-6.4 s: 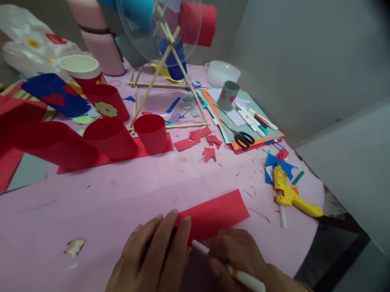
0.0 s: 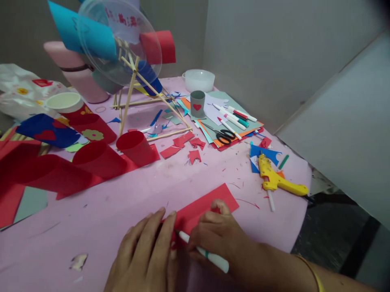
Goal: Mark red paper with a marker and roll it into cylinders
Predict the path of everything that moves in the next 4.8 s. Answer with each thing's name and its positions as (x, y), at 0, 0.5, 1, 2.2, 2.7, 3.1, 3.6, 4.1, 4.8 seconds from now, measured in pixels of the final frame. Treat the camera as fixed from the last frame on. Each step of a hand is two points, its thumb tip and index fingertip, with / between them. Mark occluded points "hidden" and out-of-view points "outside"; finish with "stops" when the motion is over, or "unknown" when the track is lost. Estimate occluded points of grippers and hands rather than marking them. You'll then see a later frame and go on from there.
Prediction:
white marker with green band: (202, 251) (210, 282) hidden (187, 274) (197, 271) (235, 254) (197, 255) (176, 250) (174, 251)
rolled red paper cylinder: hidden (175, 230) (175, 240) (174, 238) (175, 237) (116, 248) (68, 259) (29, 286) (29, 286)
left hand: (168, 248)/(172, 216) (173, 250)/(173, 216) outside/(174, 218) outside/(173, 216) (178, 277)/(174, 214) (110, 257)/(115, 216) (79, 254)/(75, 218) unknown
right hand: (189, 249)/(191, 256) (193, 273)/(196, 278) outside (199, 290)/outside (207, 282)/outside (226, 241)/(219, 249) (189, 258)/(185, 268) (168, 251)/(164, 260) (167, 251)/(163, 261)

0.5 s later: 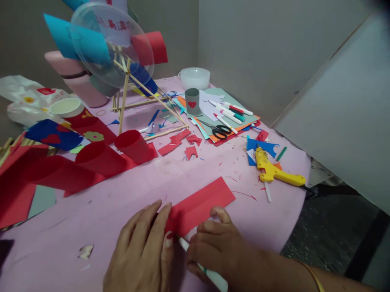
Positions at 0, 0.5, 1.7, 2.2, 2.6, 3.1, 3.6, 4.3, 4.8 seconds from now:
white marker with green band: (204, 266) hidden (182, 259) (191, 256) (227, 241) (190, 242) (172, 239) (170, 240) (172, 243)
rolled red paper cylinder: (170, 221) (168, 228) (168, 227) (169, 226) (114, 235) (75, 246) (42, 266) stops
left hand: (168, 238)/(169, 208) outside/(168, 209) (168, 284)/(168, 208) (171, 261)/(169, 205) (110, 243)/(112, 207) (83, 242)/(78, 211) unknown
right hand: (187, 258)/(191, 263) outside (191, 272)/(187, 283) (199, 265)/(199, 279) (218, 229)/(212, 237) (183, 245)/(180, 253) (166, 240)/(161, 248) (165, 241)/(160, 249) (164, 246)/(161, 255)

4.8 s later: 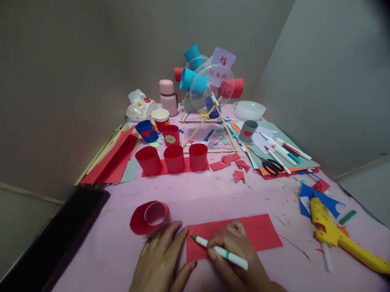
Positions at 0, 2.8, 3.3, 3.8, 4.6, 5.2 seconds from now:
white marker with green band: (220, 251) (271, 151) (304, 188) (278, 253) (266, 247) (261, 247)
right hand: (212, 249)/(210, 256) (271, 164)/(267, 156) (285, 178)/(280, 175) (253, 240)/(253, 246) (245, 236)/(245, 242) (243, 235)/(242, 241)

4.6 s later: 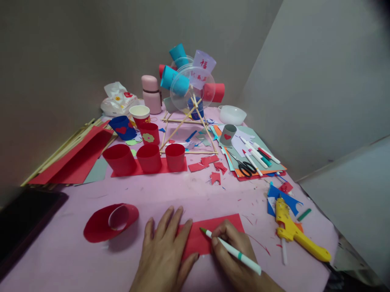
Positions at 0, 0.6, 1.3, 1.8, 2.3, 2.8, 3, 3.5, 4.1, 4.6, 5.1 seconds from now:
white marker with green band: (232, 250) (227, 249) (233, 261) (235, 252) (227, 250) (239, 245) (245, 249) (242, 262) (237, 251) (230, 245) (224, 252)
right hand: (213, 240)/(213, 245) (211, 239)/(210, 244) (215, 256)/(218, 264) (218, 244)/(219, 249) (213, 240)/(209, 243) (225, 237)/(222, 240) (230, 240)/(228, 244) (226, 259)/(226, 263) (220, 241)/(218, 245) (216, 235)/(212, 239) (210, 243)/(206, 247)

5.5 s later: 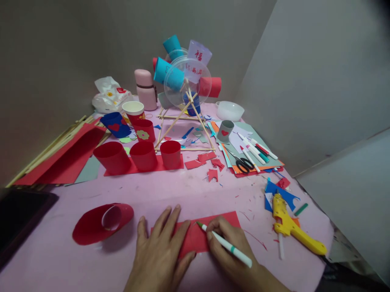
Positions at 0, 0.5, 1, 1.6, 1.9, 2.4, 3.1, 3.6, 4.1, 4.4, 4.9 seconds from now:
white marker with green band: (225, 244) (236, 241) (269, 250) (262, 245) (254, 241) (255, 251) (258, 240) (259, 238) (272, 250) (269, 256) (255, 250)
left hand: (188, 247)/(189, 223) (188, 247)/(189, 224) (199, 248)/(198, 218) (214, 234)/(218, 213) stops
right hand: (211, 235)/(207, 238) (221, 233)/(219, 236) (247, 236)/(247, 242) (244, 230)/(242, 234) (239, 227)/(236, 232) (239, 242)/(239, 249) (241, 227)/(239, 232) (246, 225)/(240, 229) (257, 239)/(255, 245) (253, 249)/(251, 254) (240, 243)/(239, 247)

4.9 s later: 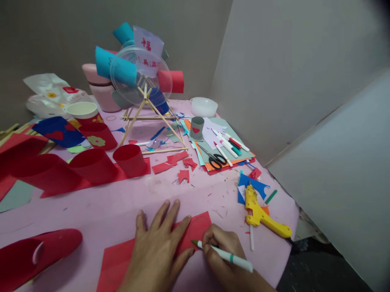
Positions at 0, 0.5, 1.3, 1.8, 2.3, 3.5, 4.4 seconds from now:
white marker with green band: (223, 255) (218, 247) (229, 235) (240, 241) (241, 248) (218, 244) (243, 246)
right hand: (208, 250)/(207, 256) (204, 238)/(200, 242) (215, 226)/(212, 231) (226, 232)/(224, 239) (227, 245)/(225, 251) (205, 235)/(200, 238) (229, 241)/(228, 249)

